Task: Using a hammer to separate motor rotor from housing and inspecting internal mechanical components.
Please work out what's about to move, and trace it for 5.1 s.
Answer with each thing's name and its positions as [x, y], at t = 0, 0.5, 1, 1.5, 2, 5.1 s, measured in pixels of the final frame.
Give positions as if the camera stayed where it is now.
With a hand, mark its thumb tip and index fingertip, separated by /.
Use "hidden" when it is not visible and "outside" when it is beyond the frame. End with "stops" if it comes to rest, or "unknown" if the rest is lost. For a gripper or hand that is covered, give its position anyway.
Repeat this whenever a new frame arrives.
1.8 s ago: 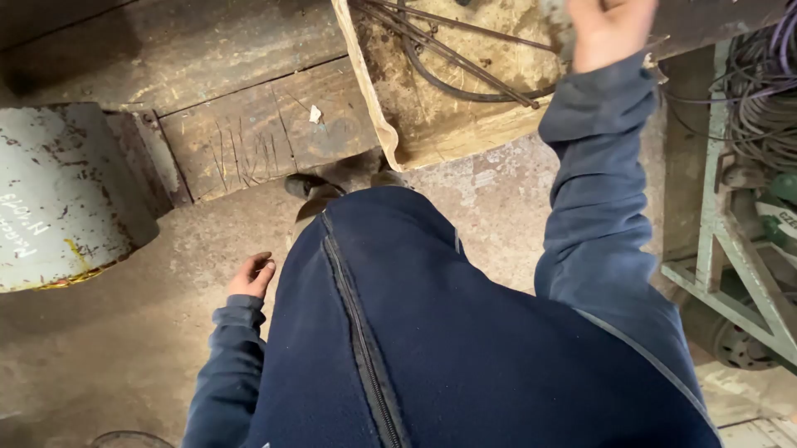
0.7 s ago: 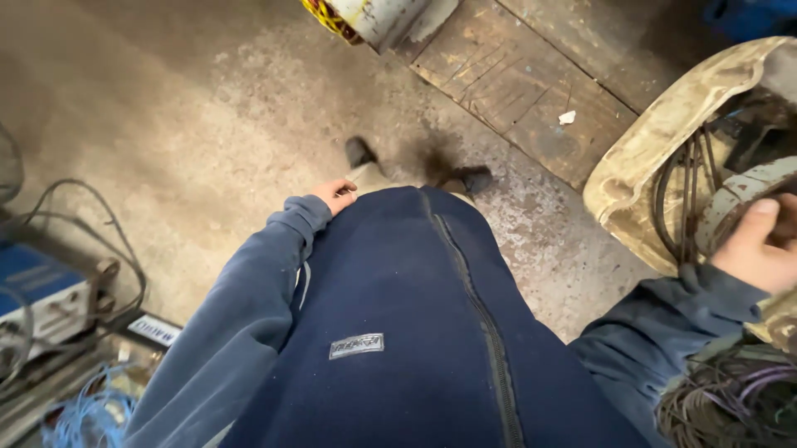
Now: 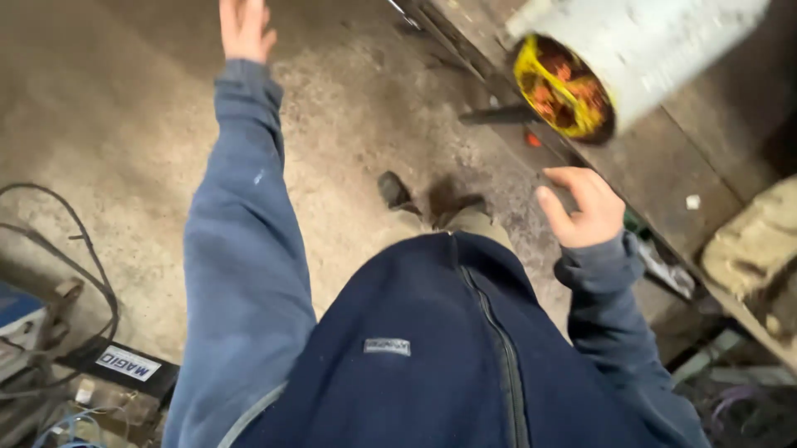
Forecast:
right hand: [546, 191]/[557, 175] [569, 101]/[574, 92] outside outside outside outside

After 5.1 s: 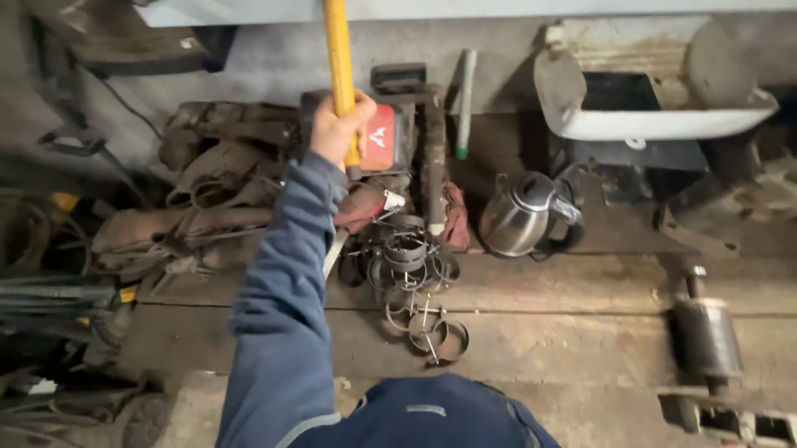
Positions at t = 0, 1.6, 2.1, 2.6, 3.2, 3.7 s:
yellow-handled hammer: [339, 56] [334, 194] [349, 198] [432, 243] [615, 363] outside
left hand: [373, 112]/[370, 110] [363, 255]/[357, 253] [369, 263]/[359, 260] [429, 303]/[419, 297] [572, 399]/[575, 390] [710, 447]/[738, 446]

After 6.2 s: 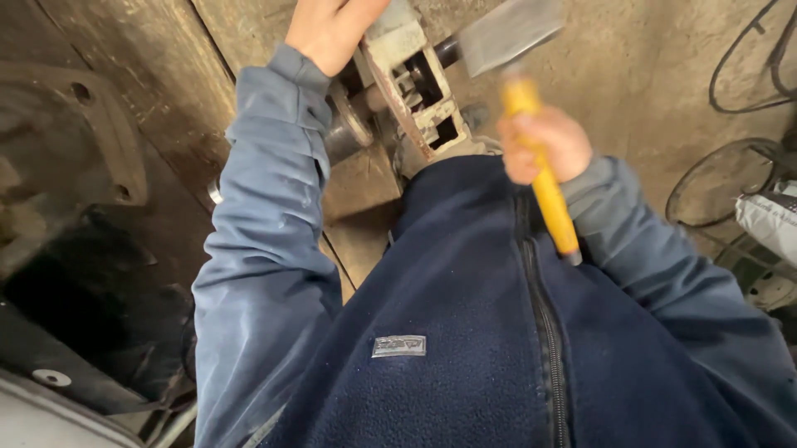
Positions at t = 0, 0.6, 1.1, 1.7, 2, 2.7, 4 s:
yellow-handled hammer: [526, 112] [538, 116] [584, 127] [538, 117] [498, 125] [559, 120] [553, 135]
left hand: [379, 3]/[376, 0] [392, 3]/outside [407, 13]/outside [414, 11]/[418, 12] [415, 9]/[418, 10] outside outside
right hand: [532, 114]/[521, 134] [534, 117]/[522, 134] [573, 119]/[563, 134] [527, 116]/[524, 131] [497, 119]/[499, 128] [552, 118]/[544, 137] [542, 133]/[536, 145]

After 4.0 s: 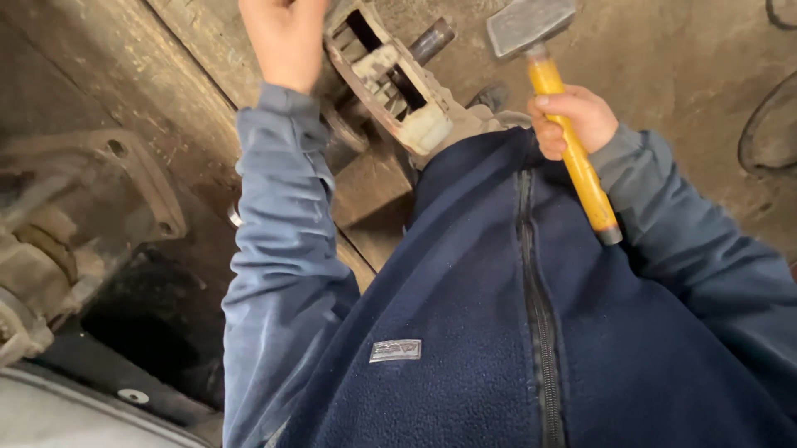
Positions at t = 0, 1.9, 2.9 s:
yellow-handled hammer: [554, 100] [554, 139] [524, 107]
left hand: outside outside outside/[354, 14]
right hand: [542, 100]/[539, 114] [545, 147]/[544, 160] [512, 104]/[515, 118]

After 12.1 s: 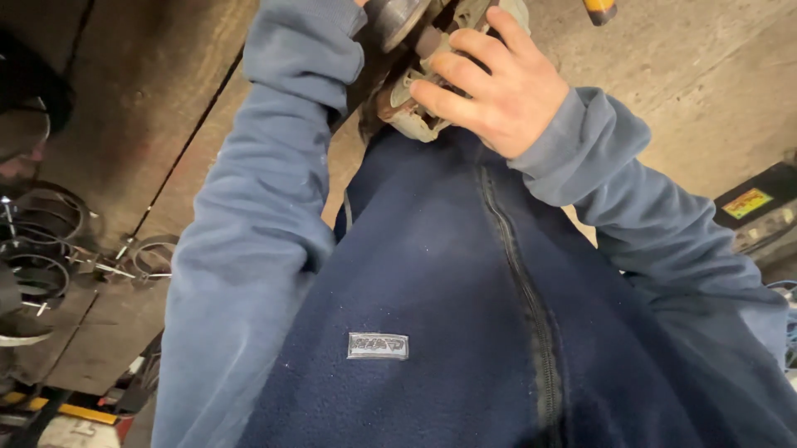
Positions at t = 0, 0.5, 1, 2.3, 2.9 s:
motor rotor with grey end housing: [421, 47] [397, 93] [438, 142] [454, 117] [452, 116]
right hand: [462, 98]/[425, 83] [454, 128]/[418, 123] [513, 116]/[459, 65] [519, 130]/[478, 87] [517, 135]/[472, 96]

